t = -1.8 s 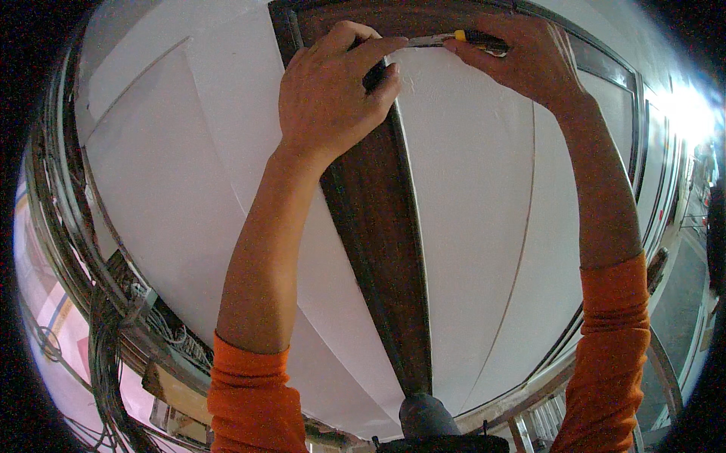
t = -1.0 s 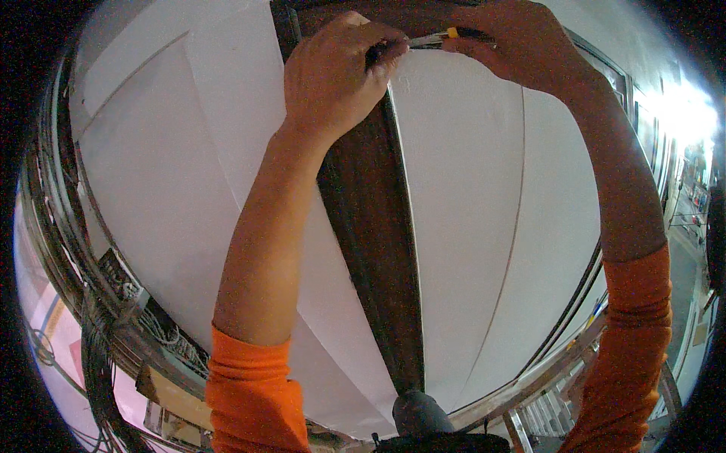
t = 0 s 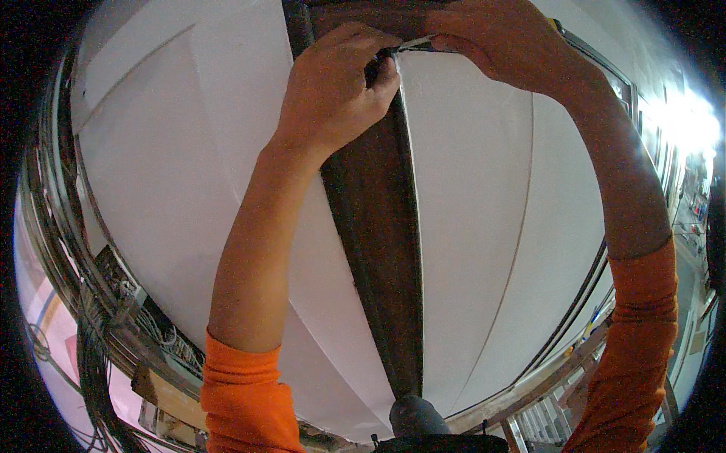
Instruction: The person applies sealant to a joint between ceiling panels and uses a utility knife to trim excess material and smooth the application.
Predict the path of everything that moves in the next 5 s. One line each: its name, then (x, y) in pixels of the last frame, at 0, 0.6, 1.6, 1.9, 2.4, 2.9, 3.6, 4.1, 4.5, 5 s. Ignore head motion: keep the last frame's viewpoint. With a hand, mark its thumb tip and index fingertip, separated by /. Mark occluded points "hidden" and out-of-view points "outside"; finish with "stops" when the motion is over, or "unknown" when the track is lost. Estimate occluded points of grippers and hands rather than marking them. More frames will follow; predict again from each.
yellow and black utility knife: (429, 40) (435, 45) (476, 65) (469, 125) (464, 179) (456, 187) (456, 192) (482, 45) (464, 39) (469, 35)
left hand: (389, 61)/(388, 42) (400, 67)/(399, 46) (402, 70)/(390, 65) (379, 135)/(373, 137) (370, 183)/(366, 186) (366, 181)/(367, 190) (371, 177)/(372, 178) (383, 115)/(369, 81) (405, 78)/(400, 35) (406, 76)/(406, 41)
right hand: (449, 44)/(458, 37) (463, 52)/(471, 45) (446, 80)/(463, 74) (450, 154)/(464, 145) (457, 194)/(459, 190) (460, 194)/(445, 176) (459, 204)/(447, 180) (473, 62)/(468, 41) (457, 51)/(469, 37) (465, 51)/(492, 44)

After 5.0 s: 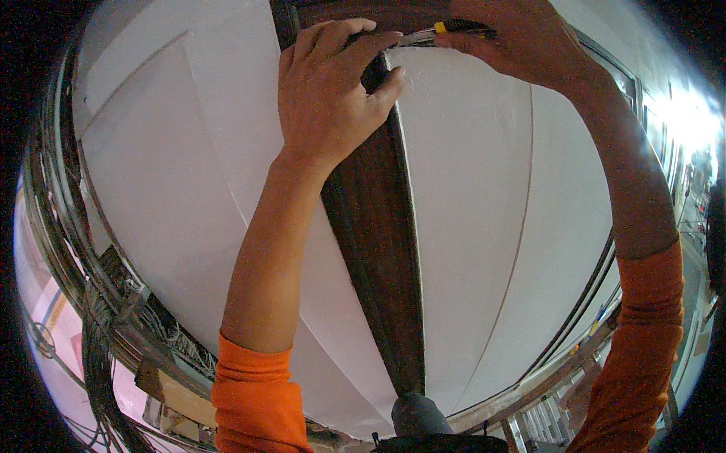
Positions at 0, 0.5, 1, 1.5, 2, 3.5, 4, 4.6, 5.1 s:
yellow and black utility knife: (458, 27) (460, 27) (464, 30) (469, 35) (473, 40) (477, 58) (427, 51) (500, 61) (463, 132)
right hand: (454, 43)/(482, 34) (454, 44)/(475, 31) (460, 45)/(476, 32) (451, 6)/(479, 16) (449, 48)/(464, 37) (457, 56)/(470, 46) (433, 59)/(436, 45) outside/(487, 23) (461, 98)/(462, 90)

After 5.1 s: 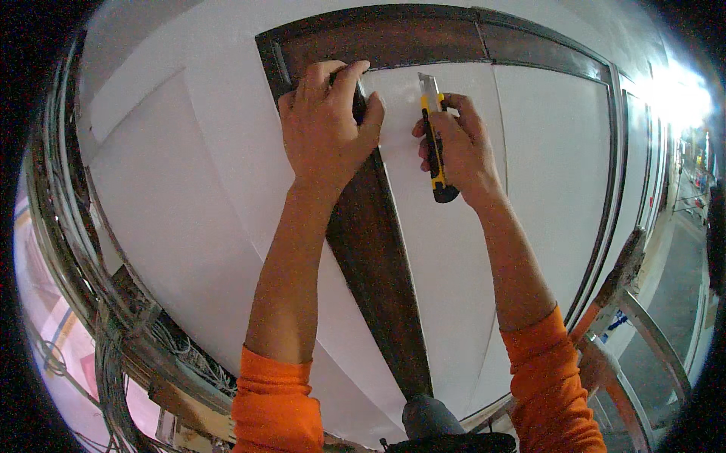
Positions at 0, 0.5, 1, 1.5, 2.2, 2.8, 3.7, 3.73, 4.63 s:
yellow and black utility knife: (434, 138) (433, 90) (425, 69) (423, 71) (425, 62) (422, 51) (410, 42) (410, 42) (390, 44)
right hand: (429, 107)/(430, 100) (422, 93)/(424, 76) (419, 75)/(417, 61) (420, 77)/(415, 59) (423, 70)/(416, 53) (420, 53)/(411, 35) (431, 48)/(410, 35) (431, 49)/(409, 36) (428, 43)/(392, 36)

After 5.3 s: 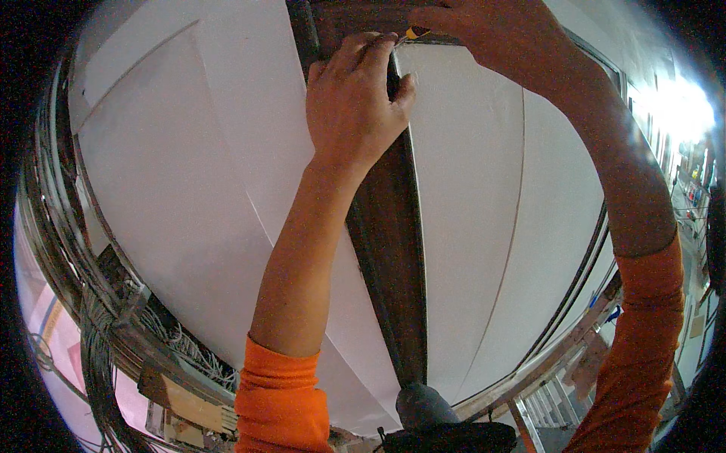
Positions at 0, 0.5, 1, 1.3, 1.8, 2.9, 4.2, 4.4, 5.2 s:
yellow and black utility knife: (422, 29) (429, 32) (426, 32) (422, 33) (439, 34) (460, 33) (451, 29) (456, 29) (435, 35)
right hand: (457, 32)/(438, 22) (460, 32)/(439, 21) (462, 26)/(434, 17) (460, 29)/(433, 20) (475, 31)/(450, 18) (490, 29)/(474, 22) (478, 24)/(466, 17) (490, 26)/(478, 20) (466, 30)/(451, 23)

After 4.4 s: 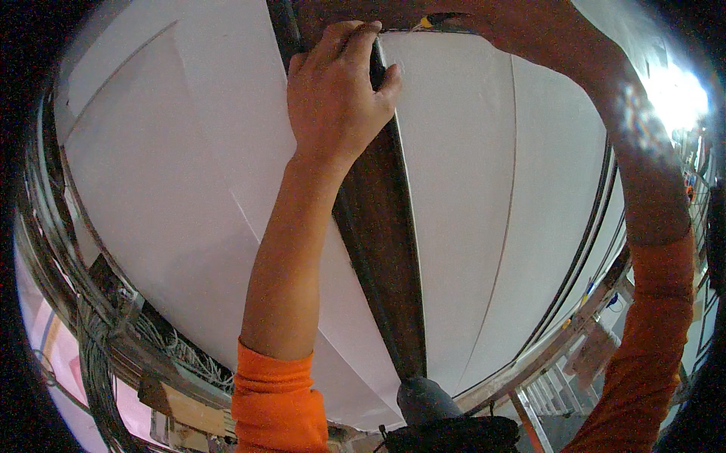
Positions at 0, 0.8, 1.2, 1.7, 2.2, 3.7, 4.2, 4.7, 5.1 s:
yellow and black utility knife: (440, 18) (418, 24) (427, 22) (417, 24) (413, 24) (460, 25) (492, 26) (560, 30) (463, 293)
left hand: (390, 65)/(375, 28) (394, 68)/(378, 27) (396, 66)/(379, 27) (390, 67)/(374, 32) (394, 69)/(377, 28) (391, 70)/(373, 30) (391, 73)/(376, 31) (388, 68)/(375, 25) (396, 196)/(377, 145)
right hand: (474, 13)/(462, 8) (450, 18)/(435, 11) (459, 16)/(444, 11) (450, 19)/(437, 12) (448, 15)/(443, 12) (478, 24)/(468, 15) (506, 29)/(492, 20) (534, 20)/(532, 11) (454, 285)/(449, 279)

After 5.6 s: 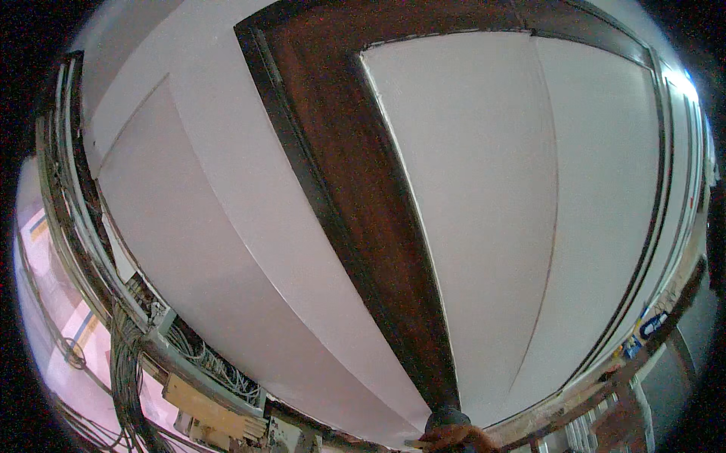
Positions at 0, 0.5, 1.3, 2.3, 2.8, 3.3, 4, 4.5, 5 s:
yellow and black utility knife: hidden hidden (430, 437) (465, 366) (478, 54) (411, 7) (408, 20) stops
left hand: (387, 433)/(379, 435) (394, 437)/(385, 439) (333, 403)/(314, 401) (437, 379)/(440, 343) (379, 125)/(338, 87) (380, 65)/(333, 29) stops
right hand: (429, 438)/(432, 433) (432, 440)/(434, 436) (431, 450)/(434, 445) (453, 377)/(451, 355) (485, 66)/(463, 45) (417, 8)/outside (443, 9)/(400, 3) (442, 17)/(408, 8) (435, 23)/(401, 11)

